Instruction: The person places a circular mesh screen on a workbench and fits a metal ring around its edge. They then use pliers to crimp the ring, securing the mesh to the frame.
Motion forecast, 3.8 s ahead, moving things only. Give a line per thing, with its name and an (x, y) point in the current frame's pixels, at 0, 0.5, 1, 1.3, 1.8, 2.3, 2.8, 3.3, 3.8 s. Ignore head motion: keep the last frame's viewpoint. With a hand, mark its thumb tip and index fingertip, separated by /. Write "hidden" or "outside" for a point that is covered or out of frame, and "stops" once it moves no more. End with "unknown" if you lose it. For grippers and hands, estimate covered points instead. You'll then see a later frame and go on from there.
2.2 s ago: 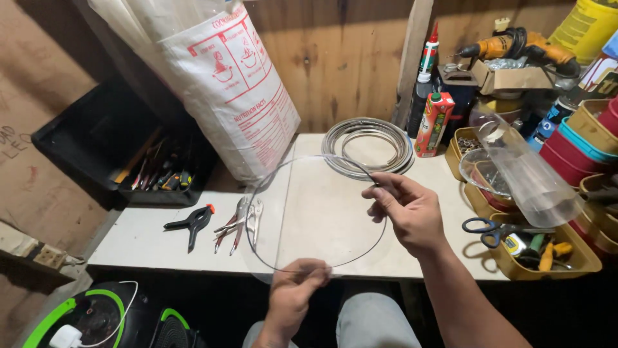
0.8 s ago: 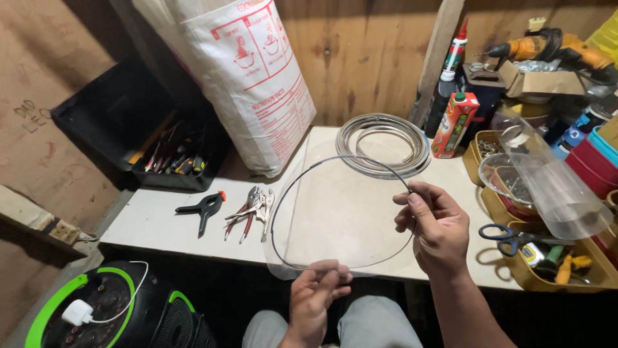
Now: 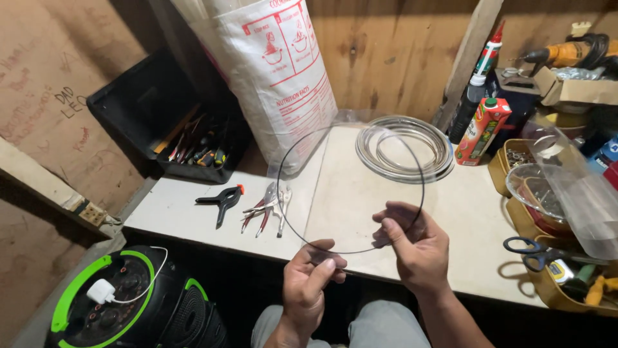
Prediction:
clear plastic disc with black circle: (350, 188) (358, 180) (363, 186) (368, 189) (356, 185) (338, 194) (369, 176) (376, 164) (366, 166)
left hand: (331, 260)/(333, 244) (336, 271)/(339, 245) (311, 261)/(319, 242) (324, 259)/(329, 248) (324, 242)/(324, 256) (344, 232)/(352, 241) (363, 228)/(379, 233) (353, 213)/(365, 220) (345, 208)/(354, 227)
right hand: (386, 221)/(388, 206) (396, 217)/(400, 200) (407, 214)/(407, 199) (409, 216)/(409, 200) (437, 202)/(412, 189) (354, 239)/(351, 242) (385, 234)/(377, 240) (389, 224)/(381, 225) (379, 217)/(371, 220)

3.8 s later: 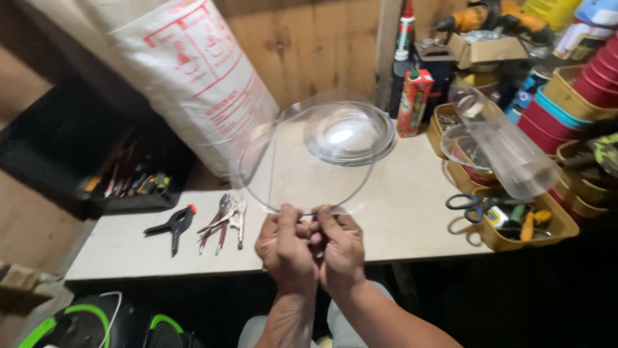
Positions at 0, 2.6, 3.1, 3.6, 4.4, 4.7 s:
clear plastic disc with black circle: (307, 159) (283, 210) (283, 210) (283, 210) (290, 210) (293, 204)
thin dark metal ring: hidden (322, 126) (279, 195) (288, 209) (291, 213) (295, 203)
right hand: (324, 208)/(317, 212) (321, 109)/(331, 111) (285, 210)/(287, 207) (315, 210)/(318, 203) (317, 207)/(320, 201) (323, 204)/(326, 194)

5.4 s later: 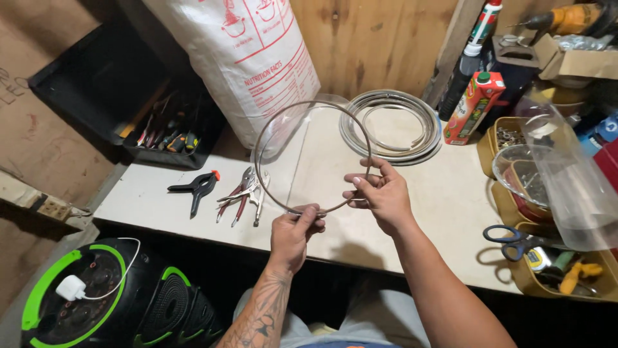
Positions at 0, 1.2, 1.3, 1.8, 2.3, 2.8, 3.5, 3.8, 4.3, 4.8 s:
clear plastic disc with black circle: (311, 158) (333, 206) (331, 204) (334, 205) (337, 206) (337, 211) (337, 218) (336, 219) (335, 218) (335, 212)
thin dark metal ring: (313, 158) (333, 203) (331, 200) (333, 203) (336, 203) (336, 209) (340, 215) (339, 216) (338, 216) (336, 210)
left hand: (313, 208)/(318, 205) (326, 239)/(323, 227) (330, 238)/(333, 220) (339, 240)/(341, 223) (340, 238)/(339, 218) (338, 238)/(339, 245) (337, 245)/(338, 253) (338, 244)/(340, 253) (340, 241)/(343, 251) (339, 238)/(343, 250)
right hand: (355, 179)/(361, 162) (342, 222)/(347, 229) (341, 224)/(346, 230) (342, 225)/(346, 232) (345, 225)/(347, 232) (344, 231)/(344, 240) (347, 237)/(345, 248) (346, 238)/(344, 249) (342, 239)/(339, 251) (344, 238)/(339, 251)

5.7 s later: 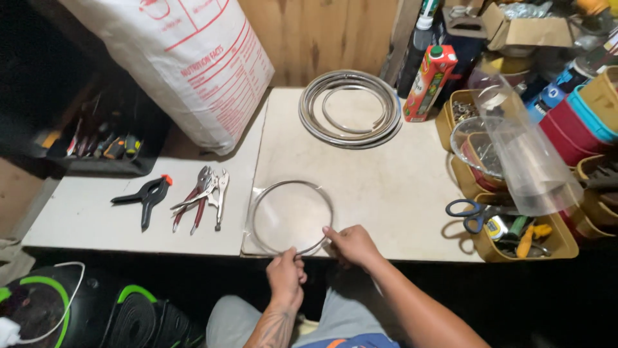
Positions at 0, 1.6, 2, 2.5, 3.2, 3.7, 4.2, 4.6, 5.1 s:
clear plastic disc with black circle: (291, 218) (252, 217) (273, 192) (314, 201) (316, 198) stops
thin dark metal ring: (293, 217) (252, 215) (273, 191) (314, 201) (315, 197) stops
shiny silver open metal ring: (353, 110) (340, 167) (325, 206) (325, 199) stops
left hand: (294, 249)/(296, 257) (242, 257)/(246, 258) (265, 229)/(268, 237) (317, 229)/(321, 236) (314, 223)/(319, 231) (320, 222)/(326, 230) (322, 219)/(328, 226) (322, 223)/(327, 238) (315, 239)/(317, 224)
right hand: (324, 226)/(338, 251) (315, 188)/(318, 191) (322, 235)/(325, 238) (367, 206)/(366, 207) (364, 212)/(367, 207) (358, 218)/(359, 212) (359, 202)/(369, 201) (349, 203)/(363, 198) (357, 212)/(364, 204)

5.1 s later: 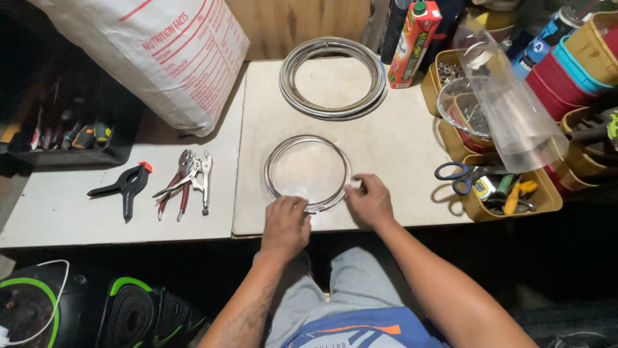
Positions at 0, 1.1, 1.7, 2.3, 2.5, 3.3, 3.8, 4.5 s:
shiny silver open metal ring: (310, 173) (310, 176) (308, 175) (309, 176) (309, 176) (306, 173) (301, 176) (289, 172)
left hand: (307, 217)/(308, 202) (315, 214)/(313, 214) (313, 213)/(311, 212) (311, 215)/(307, 214) (312, 215)/(308, 214) (311, 210)/(308, 208) (289, 184)/(289, 186) (310, 215)/(308, 217)
right hand: (347, 187)/(354, 178) (324, 212)/(325, 209) (320, 215)/(323, 210) (319, 216)/(320, 209) (319, 215)/(320, 209) (354, 176)/(345, 179) (334, 189)/(333, 184) (329, 206)/(331, 201)

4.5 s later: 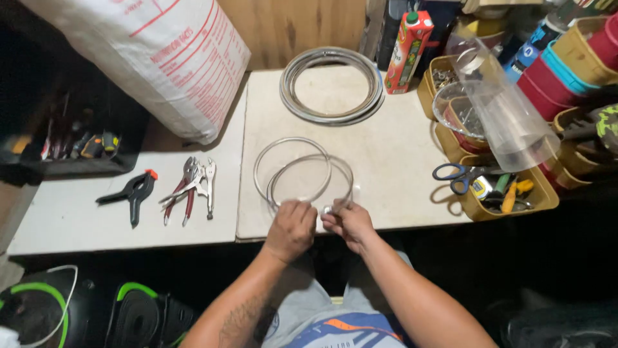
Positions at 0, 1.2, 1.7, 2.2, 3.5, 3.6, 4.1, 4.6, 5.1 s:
clear plastic disc with black circle: (311, 188) (295, 192) (293, 193) (294, 194) (299, 197) stops
thin dark metal ring: (310, 188) (296, 192) (293, 193) (294, 194) (299, 197) stops
shiny silver open metal ring: (293, 174) (295, 189) (293, 192) (294, 193) (299, 195) stops
left hand: (314, 215)/(312, 217) (306, 219)/(303, 221) (301, 226)/(301, 225) (307, 226)/(303, 227) (308, 239)/(311, 220) (309, 241)/(310, 221) (311, 237)/(313, 221) (314, 236)/(316, 226) (314, 234)/(317, 226)
right hand: (332, 208)/(334, 203) (325, 206)/(328, 205) (329, 213)/(333, 207) (327, 220)/(334, 206) (330, 231)/(320, 223) (329, 230)/(320, 222) (327, 231)/(319, 223) (351, 189)/(356, 184) (343, 183)/(345, 182)

